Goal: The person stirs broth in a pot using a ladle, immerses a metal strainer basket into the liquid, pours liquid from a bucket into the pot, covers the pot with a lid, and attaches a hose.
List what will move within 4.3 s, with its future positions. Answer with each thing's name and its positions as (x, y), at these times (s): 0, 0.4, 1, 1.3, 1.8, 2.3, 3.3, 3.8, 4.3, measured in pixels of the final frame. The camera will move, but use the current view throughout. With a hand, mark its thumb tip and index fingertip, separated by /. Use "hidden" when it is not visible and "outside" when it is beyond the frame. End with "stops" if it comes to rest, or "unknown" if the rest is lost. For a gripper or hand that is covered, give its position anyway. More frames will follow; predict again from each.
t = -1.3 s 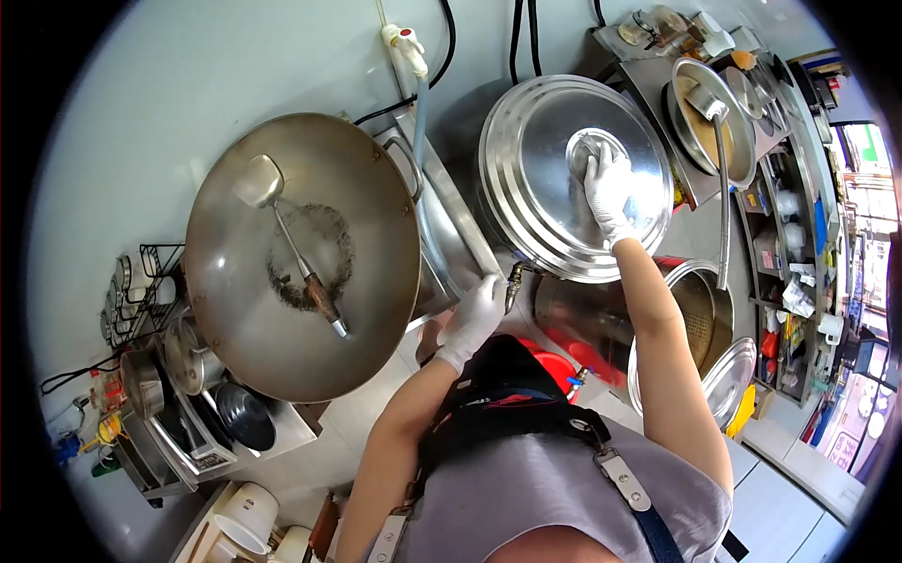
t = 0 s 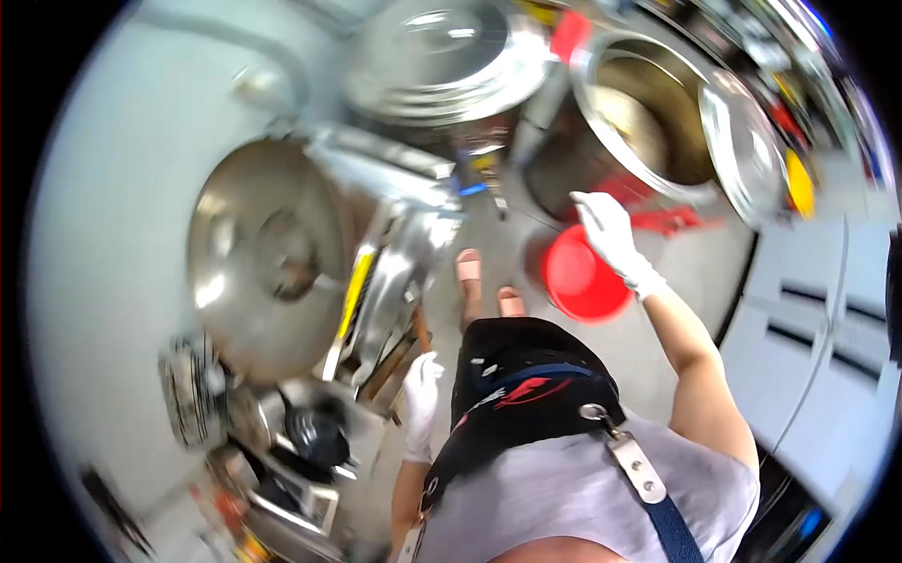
gray flexible water hose: (369, 158) (369, 158) (369, 158) (371, 201) (392, 228) (441, 176) (437, 206) (456, 212) (428, 195)
left hand: (427, 363)/(435, 356) (466, 326)/(474, 323) (427, 212)/(435, 216) (419, 193)/(426, 202) (387, 193)/(410, 194) (367, 105)/(368, 125) (255, 45)/(239, 64) (573, 114)/(579, 101) (584, 159)/(591, 143)
right hand: (585, 210)/(579, 199) (653, 315)/(646, 318) (609, 331)/(602, 334) (595, 339)/(588, 341) (614, 231)/(579, 222) (654, 159)/(641, 154) (640, 154)/(629, 152) (633, 155)/(622, 153) (629, 144)/(617, 141)

